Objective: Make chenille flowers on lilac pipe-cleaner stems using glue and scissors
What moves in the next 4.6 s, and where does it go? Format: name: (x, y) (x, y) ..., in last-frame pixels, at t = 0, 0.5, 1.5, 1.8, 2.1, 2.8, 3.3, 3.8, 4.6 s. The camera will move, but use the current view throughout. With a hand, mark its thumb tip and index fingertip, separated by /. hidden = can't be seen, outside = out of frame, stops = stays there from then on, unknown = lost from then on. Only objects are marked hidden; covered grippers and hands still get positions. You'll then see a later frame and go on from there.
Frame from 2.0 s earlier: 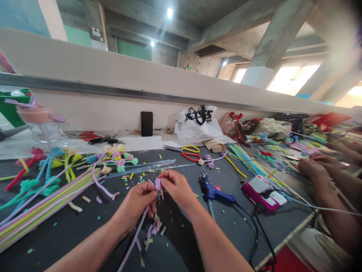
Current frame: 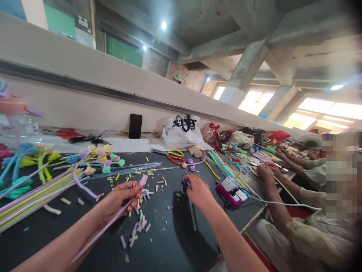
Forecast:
blue hot glue gun: (187, 186) (193, 186) (164, 205) (163, 207) (163, 208) (186, 187) (189, 186) stops
short lilac pipe-cleaner piece: hidden hidden hidden hidden hidden hidden (158, 186) (151, 189) (152, 187)
right hand: (191, 190)/(183, 181) (197, 194)/(192, 184) (160, 209)/(166, 212) (160, 213)/(165, 216) (162, 214)/(164, 213) (193, 187)/(189, 177) (162, 182)/(159, 183) (156, 177)/(157, 175) (154, 181)/(155, 183)

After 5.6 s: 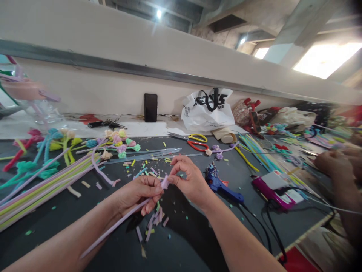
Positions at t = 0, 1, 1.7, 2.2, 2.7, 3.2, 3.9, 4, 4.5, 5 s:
lilac pipe-cleaner stem with flower head: (127, 215) (128, 216) (128, 215) (141, 221) (142, 221) (145, 230) (154, 233) (155, 231) (156, 228) (159, 228)
blue hot glue gun: (218, 185) (218, 185) (218, 185) (218, 185) (218, 185) (218, 185) (216, 186) (216, 186) (211, 189) (195, 215)
left hand: (163, 188)/(159, 195) (163, 188)/(158, 195) (163, 189)/(159, 193) (166, 183)/(161, 184) (164, 183)/(160, 185) (161, 185)/(160, 188) (165, 188)/(159, 192) stops
right hand: (168, 176)/(172, 178) (177, 169)/(171, 171) (171, 181)/(168, 179) (182, 166)/(178, 163) (192, 192)/(189, 190) (147, 200)/(152, 213) (231, 197)/(223, 179) (229, 198)/(220, 179) (208, 197)/(209, 190) (187, 215)/(187, 216)

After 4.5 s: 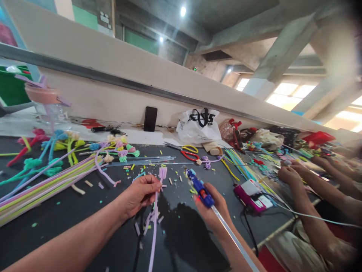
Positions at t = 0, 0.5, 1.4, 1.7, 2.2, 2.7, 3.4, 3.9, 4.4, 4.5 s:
lilac pipe-cleaner stem with flower head: (156, 219) (158, 220) (156, 221) (156, 221) (156, 222) (157, 222) (155, 223) (144, 217) (141, 212) (141, 210)
blue hot glue gun: (200, 189) (188, 209) (186, 209) (188, 210) (187, 209) (185, 211) (195, 200) (207, 194) stops
left hand: (162, 183)/(158, 189) (164, 186)/(159, 190) (166, 187)/(159, 190) (165, 187)/(158, 191) (167, 189)/(160, 193) (165, 187)/(159, 191) (163, 184)/(157, 189) (156, 180)/(152, 183) stops
right hand: (198, 196)/(199, 190) (181, 209)/(181, 210) (180, 213)/(181, 216) (182, 213)/(181, 215) (181, 212)/(181, 216) (180, 213)/(183, 221) (192, 205)/(193, 202) (214, 201)/(211, 192) (164, 192)/(164, 191) (165, 189)/(164, 188)

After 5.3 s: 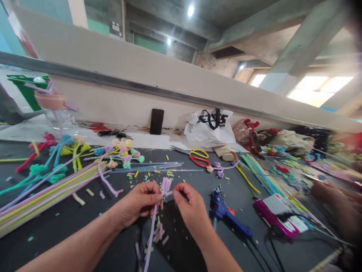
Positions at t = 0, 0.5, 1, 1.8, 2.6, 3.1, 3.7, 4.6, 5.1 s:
lilac pipe-cleaner stem with flower head: (153, 224) (149, 232) (146, 237) (144, 240) (148, 237) (124, 227) (125, 224) (135, 233) (144, 244)
short lilac pipe-cleaner piece: hidden hidden hidden hidden hidden hidden (148, 240) (171, 191) (177, 189)
left hand: (163, 197)/(158, 200) (165, 201)/(159, 202) (167, 206)/(160, 207) (167, 208)/(161, 208) (163, 199)/(158, 201) (152, 189)/(148, 191) (151, 188)/(147, 191) (158, 193)/(153, 196) (166, 203)/(160, 206)
right hand: (175, 192)/(174, 197) (179, 194)/(179, 198) (177, 194)/(178, 199) (177, 193)/(177, 197) (184, 186)/(181, 187) (172, 193)/(169, 198) (154, 233)/(149, 236) (176, 193)/(173, 193) (183, 189)/(182, 190)

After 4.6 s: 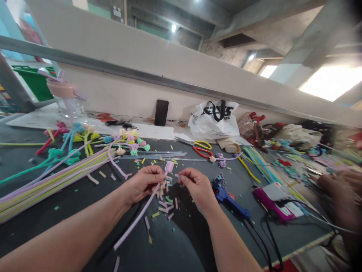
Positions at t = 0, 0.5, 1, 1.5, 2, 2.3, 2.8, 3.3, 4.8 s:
lilac pipe-cleaner stem with flower head: (146, 207) (154, 217) (154, 222) (154, 223) (153, 224) (154, 221) (157, 215) (157, 217) (157, 205)
short lilac pipe-cleaner piece: (177, 175) (183, 173) (180, 182) (179, 185) (179, 186) hidden hidden hidden hidden
left hand: (166, 176)/(161, 178) (173, 185)/(167, 187) (169, 191)/(167, 194) (168, 193)/(169, 198) (168, 193)/(168, 198) (169, 191)/(168, 195) (169, 192)/(169, 196) (169, 191)/(169, 196) (161, 173)/(160, 175)
right hand: (181, 177)/(179, 177) (188, 174)/(187, 175) (186, 180)/(182, 184) (185, 183)/(181, 185) (183, 183)/(180, 183) (186, 174)/(182, 172) (180, 182)/(176, 178) (180, 183)/(177, 181) (189, 170)/(186, 173)

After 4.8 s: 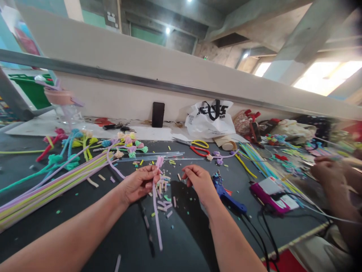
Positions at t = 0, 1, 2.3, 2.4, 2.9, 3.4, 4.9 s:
lilac pipe-cleaner stem with flower head: (155, 204) (150, 214) (149, 216) (149, 215) (155, 220) (154, 221) (161, 218)
blue hot glue gun: (222, 193) (222, 193) (222, 193) (222, 193) (222, 193) (222, 193) (196, 208)
left hand: (158, 173)/(157, 175) (162, 179)/(160, 181) (162, 180)/(162, 183) (163, 181)/(162, 184) (166, 186)/(166, 188) (166, 187)/(164, 190) (169, 191)/(166, 192)
right hand: (185, 169)/(182, 172) (173, 181)/(166, 176) (177, 177)/(177, 180) (175, 180)/(174, 183) (176, 184)/(173, 184) (229, 184)/(217, 171) (190, 212)/(194, 220)

